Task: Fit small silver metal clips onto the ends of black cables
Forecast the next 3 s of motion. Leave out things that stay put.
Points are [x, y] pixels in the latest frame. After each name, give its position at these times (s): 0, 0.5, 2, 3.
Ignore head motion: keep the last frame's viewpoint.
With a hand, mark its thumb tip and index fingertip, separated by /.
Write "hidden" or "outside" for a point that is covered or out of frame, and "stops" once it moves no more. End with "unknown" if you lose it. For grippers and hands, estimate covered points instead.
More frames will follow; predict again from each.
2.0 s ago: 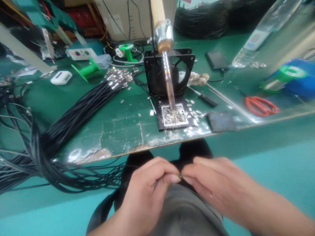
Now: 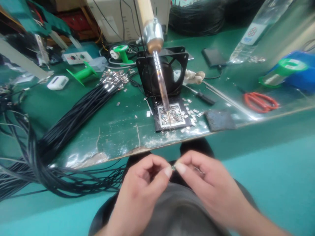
black cable with small metal connector: [174, 168] [174, 169] [175, 159] [174, 150]
thin silver solder wire: [199, 172] [199, 171] [202, 165] [206, 198]
left hand: [169, 166]/[169, 174] [169, 170]/[170, 175] [176, 158]/[174, 167] [173, 151]/[168, 161]
right hand: [176, 164]/[178, 178] [177, 163]/[179, 179] [179, 153]/[182, 170] [191, 186]/[174, 197]

